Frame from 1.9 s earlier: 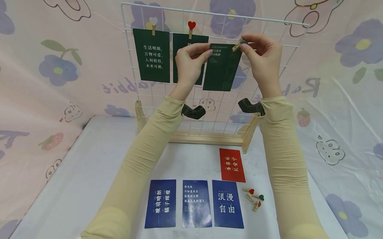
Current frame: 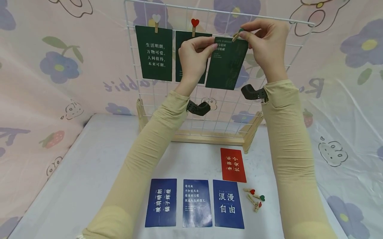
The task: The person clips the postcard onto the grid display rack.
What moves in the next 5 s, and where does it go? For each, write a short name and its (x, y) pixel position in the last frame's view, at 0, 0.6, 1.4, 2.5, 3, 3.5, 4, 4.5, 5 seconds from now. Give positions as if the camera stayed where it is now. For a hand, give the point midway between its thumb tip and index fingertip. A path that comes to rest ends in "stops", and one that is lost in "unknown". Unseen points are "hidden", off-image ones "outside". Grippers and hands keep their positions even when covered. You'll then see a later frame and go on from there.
left hand: (218, 39) (219, 40) (218, 40) (218, 39) (217, 39) (214, 45) (209, 68) (212, 99) (211, 119)
right hand: (243, 27) (242, 28) (244, 24) (242, 24) (249, 27) (247, 55) (244, 76) (246, 95) (251, 117)

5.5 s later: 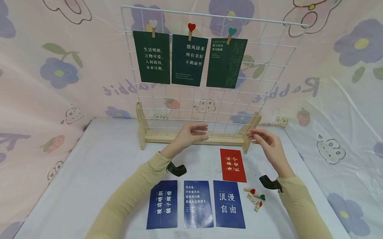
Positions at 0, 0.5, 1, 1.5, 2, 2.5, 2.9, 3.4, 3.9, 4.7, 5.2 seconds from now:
left hand: (209, 132) (212, 139) (215, 147) (217, 151) (222, 151) stops
right hand: (255, 133) (259, 147) (266, 161) (268, 172) (264, 180) stops

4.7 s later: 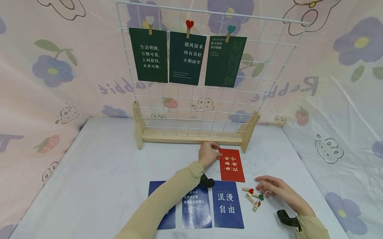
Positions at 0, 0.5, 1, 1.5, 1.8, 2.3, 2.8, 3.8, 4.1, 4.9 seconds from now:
red postcard: (232, 165) (231, 165) (231, 165) (231, 165) (231, 164) (229, 160) (224, 156) (222, 157) (223, 156) (219, 154)
clothespin with red heart: (248, 191) (248, 191) (248, 191) (248, 191) (248, 191) (248, 191) (248, 191) (249, 191) (249, 190) (251, 182)
left hand: (223, 152) (223, 152) (223, 152) (222, 152) (223, 152) (221, 148) (217, 145) (215, 145) (215, 145) (212, 142)
right hand: (261, 182) (261, 182) (261, 182) (261, 182) (262, 182) (261, 182) (255, 187) (252, 191) (253, 191) (256, 184)

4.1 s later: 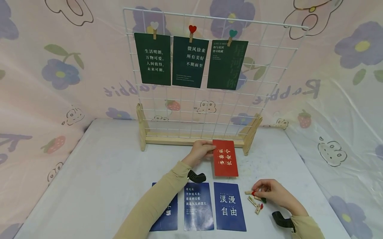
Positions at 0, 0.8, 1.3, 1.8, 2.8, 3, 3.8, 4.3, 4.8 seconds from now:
red postcard: (225, 158) (221, 156) (218, 150) (216, 142) (227, 119) (230, 115) (241, 101) (248, 91) (255, 78)
clothespin with red heart: (251, 193) (253, 184) (249, 170) (249, 153) (249, 125) (249, 118) (252, 101) (257, 86) (268, 69)
left hand: (217, 147) (214, 144) (212, 137) (208, 130) (218, 107) (221, 103) (231, 88) (240, 79) (247, 65)
right hand: (256, 193) (259, 186) (255, 171) (253, 155) (255, 126) (256, 120) (259, 101) (265, 85) (275, 64)

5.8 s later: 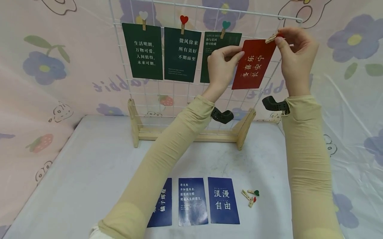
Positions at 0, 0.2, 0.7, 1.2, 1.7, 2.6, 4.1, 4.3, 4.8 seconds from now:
clothespin with red heart: (272, 38) (273, 36) (267, 36) (265, 36) stops
left hand: (246, 48) (246, 47) (246, 46) (246, 46) (244, 45) (231, 68) (181, 126) (172, 132) (157, 147)
right hand: (281, 32) (282, 30) (276, 27) (272, 25) (271, 25) (269, 60) (262, 117) (258, 128) (253, 147)

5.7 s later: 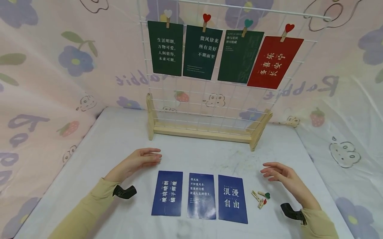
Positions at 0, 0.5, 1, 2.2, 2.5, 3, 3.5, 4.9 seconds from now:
blue postcard with sideways text: (168, 193) (168, 193) (168, 193) (168, 193) (168, 193) (168, 191) (166, 183) (168, 181)
left hand: (160, 155) (158, 162) (158, 168) (161, 175) (160, 176) (159, 174) (156, 165) (159, 165)
right hand: (269, 168) (264, 171) (262, 172) (262, 174) (262, 175) (265, 176) (270, 179) (269, 193)

